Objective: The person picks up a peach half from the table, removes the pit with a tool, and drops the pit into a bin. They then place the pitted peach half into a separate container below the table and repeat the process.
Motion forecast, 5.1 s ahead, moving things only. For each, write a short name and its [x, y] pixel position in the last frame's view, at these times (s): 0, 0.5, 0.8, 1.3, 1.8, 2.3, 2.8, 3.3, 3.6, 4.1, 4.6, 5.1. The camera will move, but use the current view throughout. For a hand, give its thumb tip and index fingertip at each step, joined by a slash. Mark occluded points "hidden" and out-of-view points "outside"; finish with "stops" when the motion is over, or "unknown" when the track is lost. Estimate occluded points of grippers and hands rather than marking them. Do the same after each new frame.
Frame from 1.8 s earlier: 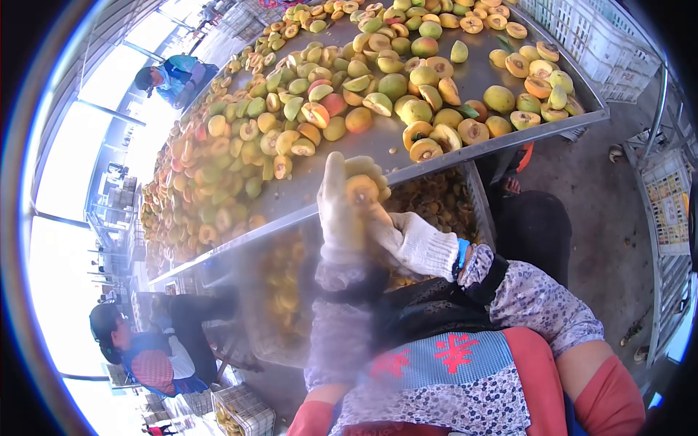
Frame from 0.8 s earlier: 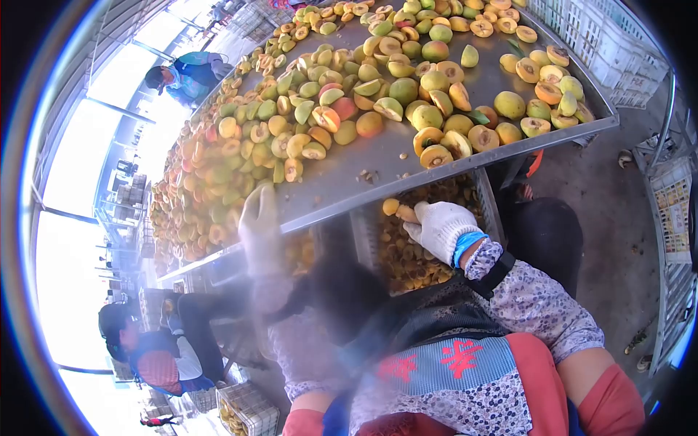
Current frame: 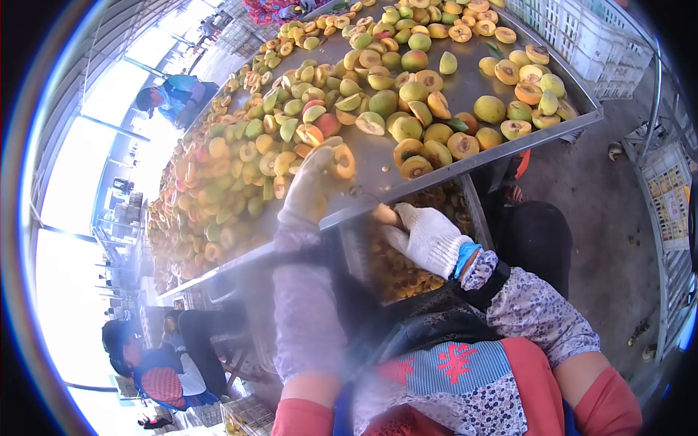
wooden-handled pitting tool: [384, 214] [373, 218] [375, 226] [368, 237] [362, 241] [365, 251] [375, 243] [354, 191] [354, 176] [355, 184] [353, 196] [354, 208]
orange peach half: [341, 161] [350, 211] [351, 220] [349, 223] [346, 224] [336, 224] hidden hidden hidden hidden hidden hidden
yellow-green peach half: [326, 151] [326, 151] [326, 151] [326, 151] [326, 151] [326, 151] [326, 151] [337, 141] [339, 155] [329, 175] [326, 184] [331, 187]
left hand: [325, 147]/[339, 146] [328, 186]/[353, 183] [328, 192]/[355, 195] [339, 198]/[361, 209] [328, 192]/[348, 206] [310, 197]/[326, 199] [240, 247]/[232, 238] [353, 151]/[340, 136] [350, 162]/[339, 149] [303, 160]/[328, 151] [300, 173]/[325, 163] [315, 182]/[325, 167]
right hand: [389, 231]/[398, 227] [373, 232]/[388, 225] [373, 237]/[388, 232] [363, 249]/[370, 277] [359, 253]/[376, 283] [360, 269]/[375, 288] [379, 259]/[392, 251] [355, 212]/[365, 207] [352, 192]/[362, 189] [353, 197]/[367, 197] [352, 209]/[365, 204] [342, 214]/[341, 226]

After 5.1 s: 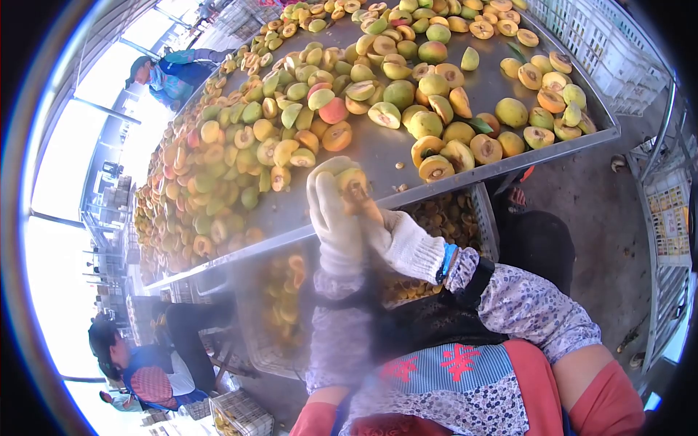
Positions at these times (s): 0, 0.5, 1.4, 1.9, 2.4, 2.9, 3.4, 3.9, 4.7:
wooden-handled pitting tool: [371, 210] [375, 207] [379, 231] [366, 253] [384, 236] [372, 217] [398, 176] [375, 206] [381, 222]
yellow-green peach half: [352, 189] [358, 188] [370, 212] [329, 227] hidden hidden hidden hidden hidden
yellow peach half: [280, 178] [280, 178] [280, 178] [280, 178] [280, 178] [291, 183] [369, 179] [352, 195] [361, 207]
peach pit: hidden hidden hidden hidden hidden hidden hidden [357, 193] [366, 207]
left hand: [332, 181]/[340, 162] [338, 175]/[348, 160] [345, 170]/[368, 193] [288, 197]/[308, 201] [251, 201]/[247, 200] [305, 190]/[291, 171] [354, 169]/[358, 145] [322, 173]/[356, 161] [331, 173]/[362, 170]
right hand: [358, 218]/[354, 229] [361, 236]/[367, 253] [379, 249]/[393, 273] [367, 267]/[374, 271] [385, 251]/[401, 238] [371, 232]/[385, 228] [384, 203]/[379, 200] [370, 220]/[378, 219] [374, 235]/[378, 237]

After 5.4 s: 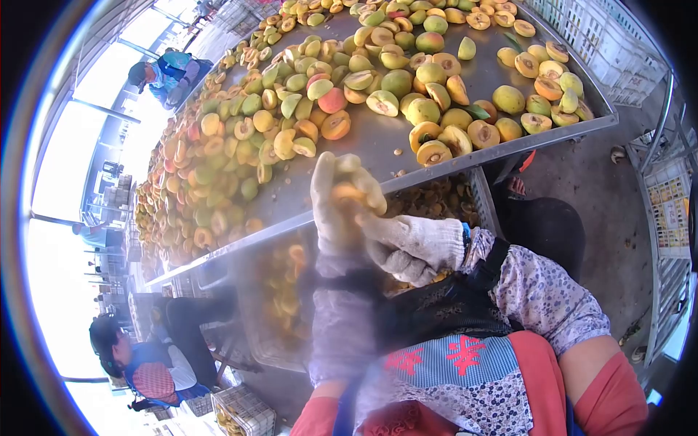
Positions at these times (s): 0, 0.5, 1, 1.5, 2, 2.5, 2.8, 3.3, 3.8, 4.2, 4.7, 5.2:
wooden-handled pitting tool: [364, 216] [398, 228] [399, 208] [354, 206] [366, 188] [361, 205] [366, 211] [361, 223] [367, 219] [367, 227] [368, 213] [366, 212]
yellow peach half: [348, 196] [254, 250] hidden hidden hidden hidden hidden hidden hidden hidden hidden hidden
pale yellow peach half: hidden hidden [247, 184] [282, 187] [342, 178] [337, 190] [341, 202] [338, 206] [342, 208] [344, 212] [343, 197] [339, 206]
peach pit: [352, 204] [381, 225] hidden hidden hidden hidden hidden hidden hidden hidden hidden hidden
left hand: [324, 162]/[357, 166] [235, 225]/[243, 214] [260, 181]/[239, 174] [268, 188]/[273, 173] [307, 169]/[332, 154] [298, 173]/[334, 161] [310, 178]/[339, 174] [310, 183]/[339, 182] [313, 185]/[341, 182] [330, 190]/[350, 189] [312, 182]/[342, 169] [307, 188]/[334, 180]
right hand: [366, 225]/[384, 264] [403, 238]/[419, 232] [396, 223]/[415, 214] [349, 223]/[361, 212] [364, 206]/[376, 195] [358, 221]/[371, 211] [367, 225]/[383, 212] [354, 237]/[361, 230] [366, 230]/[383, 222] [357, 243]/[360, 236] [361, 235]/[360, 230] [363, 227]/[378, 217]

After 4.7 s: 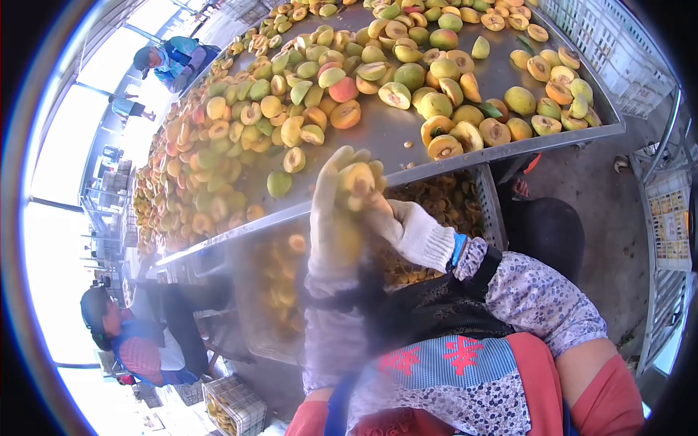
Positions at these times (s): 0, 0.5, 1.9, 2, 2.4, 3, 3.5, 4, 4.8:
wooden-handled pitting tool: [377, 204] [375, 202] [370, 216] [374, 220] [375, 225] [401, 223] [364, 202] [373, 198] [374, 209]
pale yellow peach half: [356, 184] [348, 194] [352, 193] [358, 197] [362, 203] hidden hidden hidden hidden
green peach half: [279, 184] [279, 184] [279, 184] [279, 184] [279, 184] [279, 184] [279, 171] [349, 181] [354, 185]
peach pit: hidden hidden hidden hidden hidden hidden [279, 172] [352, 184] [359, 189]
left hand: [325, 166]/[355, 156] [317, 174]/[344, 168] [312, 173]/[347, 170] [324, 168]/[360, 175] [339, 166]/[371, 191] [234, 232]/[223, 230] [262, 158]/[278, 153] [325, 155]/[347, 149] [328, 165]/[346, 154]
right hand: [369, 225]/[367, 220] [373, 217]/[387, 208] [362, 231]/[364, 246] [363, 235]/[368, 243] [368, 238]/[387, 269] [402, 236]/[405, 226] [362, 220]/[377, 212] [366, 214]/[379, 211] [365, 222]/[362, 245]

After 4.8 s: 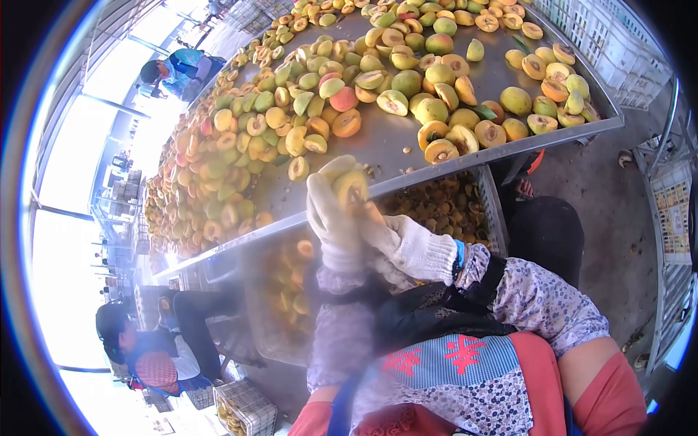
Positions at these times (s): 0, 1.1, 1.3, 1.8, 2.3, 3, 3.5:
wooden-handled pitting tool: [372, 214] [376, 232] [387, 240] [417, 237] [401, 233] [369, 251] [353, 205]
green peach half: [351, 191] [359, 211] [335, 201] hidden hidden hidden hidden
peach pit: [356, 195] [364, 214] [367, 228] hidden hidden hidden hidden
left hand: [325, 174]/[343, 162] [340, 171]/[361, 194] [306, 171]/[320, 177] [272, 291]/[266, 291] [286, 254]/[279, 243] [241, 193]/[231, 197] [247, 146]/[256, 139]
right hand: [362, 225]/[362, 248] [373, 246]/[393, 276] [376, 253]/[385, 256] [417, 251]/[429, 238] [403, 246]/[415, 231] [376, 264]/[385, 250] [355, 220]/[363, 204]

